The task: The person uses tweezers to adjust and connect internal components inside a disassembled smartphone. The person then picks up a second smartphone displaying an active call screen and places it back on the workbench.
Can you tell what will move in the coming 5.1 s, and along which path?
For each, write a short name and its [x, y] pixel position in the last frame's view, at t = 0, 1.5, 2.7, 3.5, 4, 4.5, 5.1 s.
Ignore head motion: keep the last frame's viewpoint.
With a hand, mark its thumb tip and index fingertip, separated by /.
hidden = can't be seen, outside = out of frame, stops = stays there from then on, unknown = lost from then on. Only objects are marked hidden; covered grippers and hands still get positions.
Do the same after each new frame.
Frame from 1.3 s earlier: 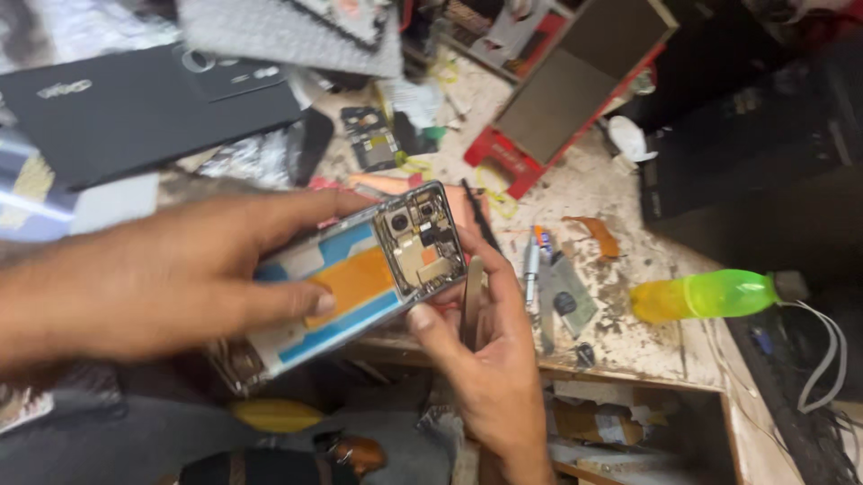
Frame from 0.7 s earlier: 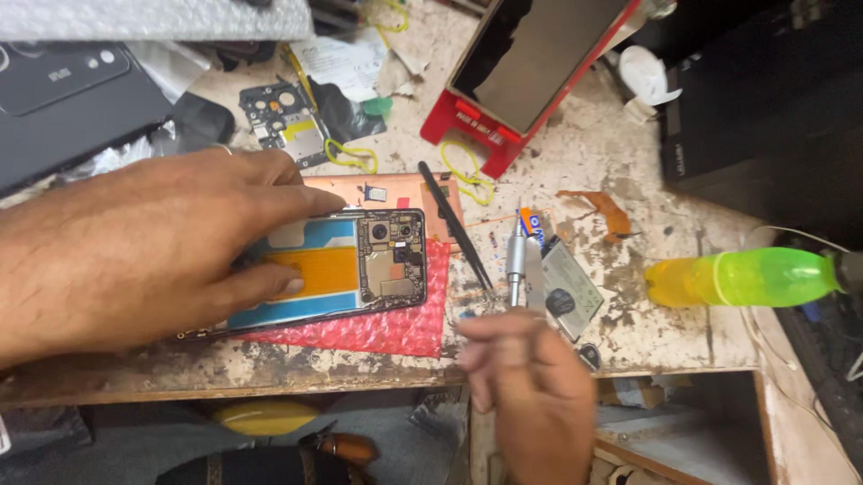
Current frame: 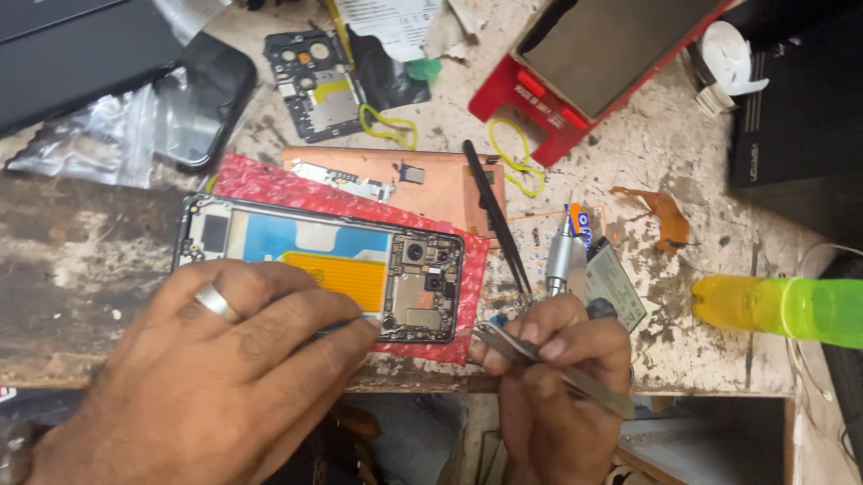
silver curved tweezers: [556, 369] [478, 382] [514, 386] [486, 413] [430, 409] [399, 418] [409, 417]
left hand: [335, 387]/[365, 325] [358, 333]/[346, 327] [354, 340]/[346, 329] [371, 366]/[365, 331] [371, 359]/[365, 320] stops
right hand: [549, 370]/[551, 353] [466, 382]/[483, 374] [512, 391]/[528, 370] [444, 378]/[447, 363] [403, 369]/[408, 335] [410, 385]/[405, 333] [412, 382]/[406, 335]

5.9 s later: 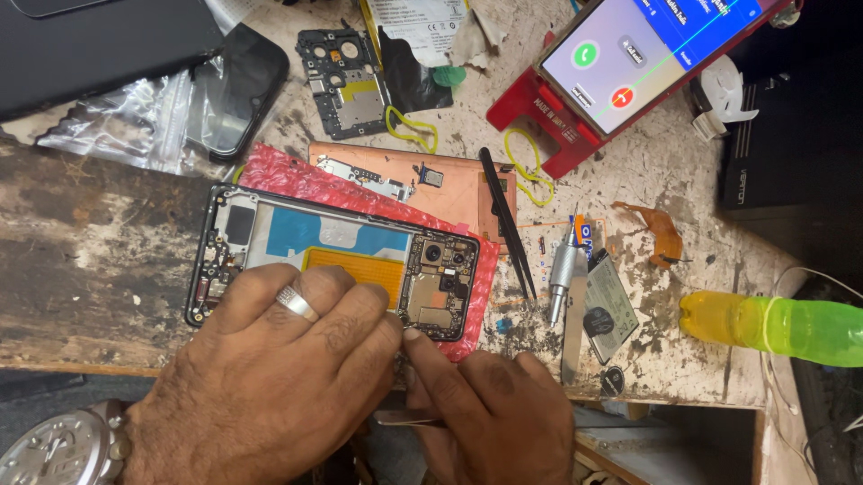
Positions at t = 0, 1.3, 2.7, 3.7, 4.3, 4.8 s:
silver curved tweezers: [411, 418] [417, 413] [409, 395] [402, 394] [404, 395] [414, 408]
left hand: [381, 373]/[385, 321] [363, 384]/[380, 330] [354, 392]/[382, 335] [342, 389]/[370, 339] [331, 397]/[365, 332] [334, 384]/[365, 334]

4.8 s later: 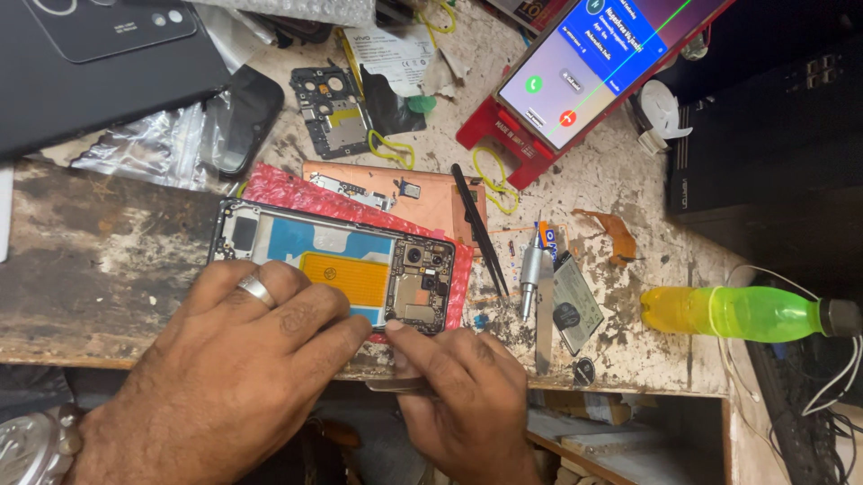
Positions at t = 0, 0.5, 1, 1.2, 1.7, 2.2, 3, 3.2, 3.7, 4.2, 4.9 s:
silver curved tweezers: [402, 385] [414, 387] [520, 176] [543, 171] [509, 166] hidden hidden hidden hidden [853, 448] [713, 216]
black-framed eyeglasses: hidden hidden hidden hidden hidden hidden hidden hidden hidden [594, 287] [591, 190]
left hand: [329, 371]/[355, 324] [324, 369]/[353, 330] [325, 369]/[351, 330] [326, 370]/[353, 329] [323, 370]/[349, 333] [332, 375]/[352, 327] [334, 362]/[362, 323] [339, 361]/[363, 324] [336, 362]/[360, 324] [331, 344]/[355, 319] [334, 335]/[352, 313]
right hand: [402, 364]/[394, 321] [412, 363]/[403, 320] [519, 184]/[569, 98] [545, 189]/[595, 116] [517, 188]/[547, 111] [650, 291]/[661, 237] [558, 326]/[584, 280] [560, 323]/[591, 279] [565, 329]/[610, 289] [764, 421]/[844, 399] [701, 209]/[749, 205]

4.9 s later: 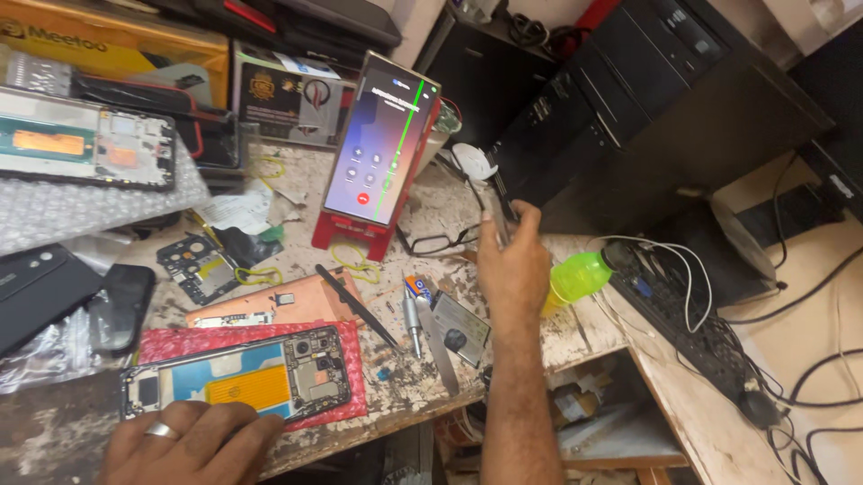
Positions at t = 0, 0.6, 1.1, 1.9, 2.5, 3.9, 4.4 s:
silver curved tweezers: [499, 216] [354, 235] [442, 355] [397, 388] [379, 411] [366, 402] [365, 407]
left hand: [261, 444]/[267, 417] [261, 443]/[267, 417] [252, 477]/[260, 440] [261, 472]/[275, 416] [266, 470]/[270, 419] stops
right hand: [489, 215]/[514, 199] [361, 237]/[356, 179] [482, 342]/[417, 343] [368, 398]/[376, 367] [338, 413]/[344, 399] [334, 406]/[335, 396] [323, 410]/[326, 396]

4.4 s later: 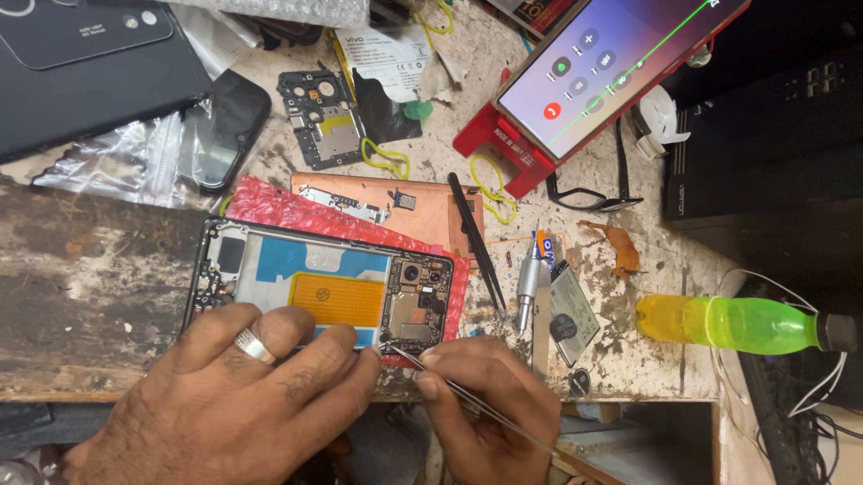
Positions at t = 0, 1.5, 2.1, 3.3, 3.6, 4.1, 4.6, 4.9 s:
silver curved tweezers: [479, 404] [435, 441] [466, 443] [487, 380] [487, 380] [559, 406] [406, 442] [397, 439]
left hand: [340, 419]/[364, 355] [337, 401]/[361, 353] [358, 389]/[357, 362] [361, 380]/[354, 360] [351, 385]/[357, 352] [338, 421]/[372, 369] [329, 424]/[373, 365] [327, 424]/[369, 362]
right hand: [421, 375]/[433, 364] [402, 396]/[418, 392] [418, 403]/[436, 395] [435, 372]/[440, 365] [432, 376]/[440, 367] [503, 378]/[497, 373] [433, 413]/[398, 354] [426, 406]/[393, 360]

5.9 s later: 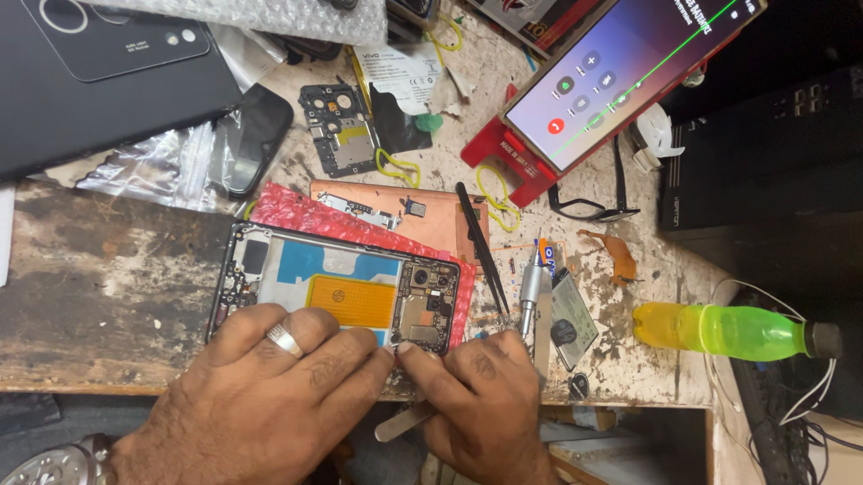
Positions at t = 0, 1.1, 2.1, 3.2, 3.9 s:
disassembled smartphone with blue and orange interior: [334, 290] [334, 290] [352, 279] [355, 277] [346, 280]
silver curved tweezers: [411, 418] [593, 385] [502, 415] [440, 413] [463, 349]
left hand: [348, 411]/[381, 346] [351, 385]/[361, 316] [319, 399]/[360, 349] [270, 387]/[313, 331] [291, 379]/[314, 323]
right hand: [421, 394]/[407, 349] [634, 345]/[611, 346] [448, 384]/[456, 369] [398, 382]/[403, 374] [400, 377]/[441, 296]

